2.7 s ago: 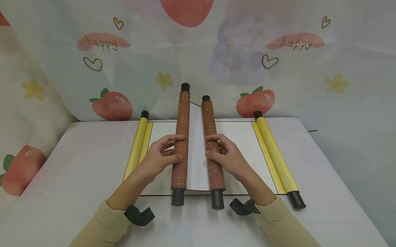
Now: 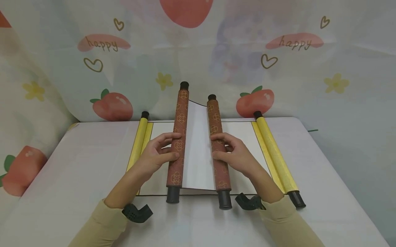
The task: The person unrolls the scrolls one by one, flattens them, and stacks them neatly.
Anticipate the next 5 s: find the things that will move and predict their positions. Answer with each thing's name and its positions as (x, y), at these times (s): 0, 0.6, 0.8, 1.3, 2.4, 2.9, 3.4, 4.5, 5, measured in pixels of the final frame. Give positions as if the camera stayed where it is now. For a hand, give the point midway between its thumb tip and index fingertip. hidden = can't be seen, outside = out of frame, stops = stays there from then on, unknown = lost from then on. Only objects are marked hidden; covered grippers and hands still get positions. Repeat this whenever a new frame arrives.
left hand: (187, 145) (187, 145) (187, 144) (187, 144) (184, 142) (183, 141) (182, 140) stops
right hand: (219, 146) (219, 147) (221, 146) (221, 147) (221, 147) (224, 144) (225, 144) (225, 146) (229, 142)

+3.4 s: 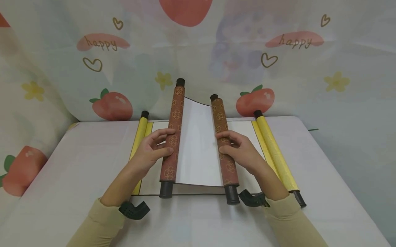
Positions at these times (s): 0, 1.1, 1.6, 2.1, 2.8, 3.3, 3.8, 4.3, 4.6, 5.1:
left hand: (181, 140) (180, 140) (179, 139) (179, 139) (178, 139) (178, 139) (176, 138) (174, 138) (171, 142) (170, 145)
right hand: (225, 143) (225, 146) (228, 142) (230, 143) (228, 141) (231, 138) (230, 139) (233, 138) (233, 140) (231, 144)

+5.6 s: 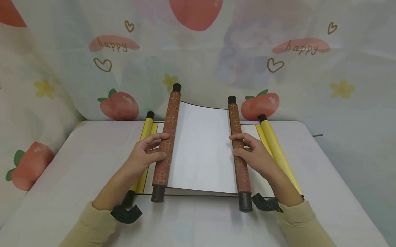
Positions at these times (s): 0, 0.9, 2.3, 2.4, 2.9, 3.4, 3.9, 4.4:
right hand: (239, 145) (242, 145) (245, 144) (243, 145) (246, 143) (251, 140) stops

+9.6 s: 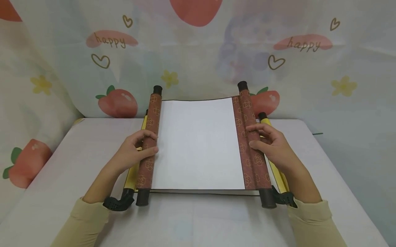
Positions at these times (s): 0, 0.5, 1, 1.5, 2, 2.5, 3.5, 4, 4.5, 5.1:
left hand: (164, 143) (162, 142) (164, 143) (161, 143) (161, 143) (158, 140) stops

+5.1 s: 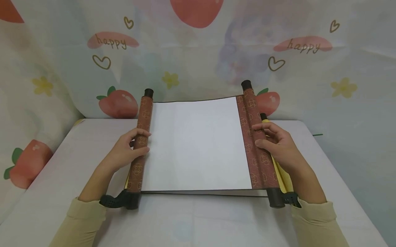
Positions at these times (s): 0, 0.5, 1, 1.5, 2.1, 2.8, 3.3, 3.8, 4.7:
left hand: (157, 142) (156, 139) (155, 139) (156, 141) (150, 139) (149, 138) (148, 137) (145, 140) (144, 141)

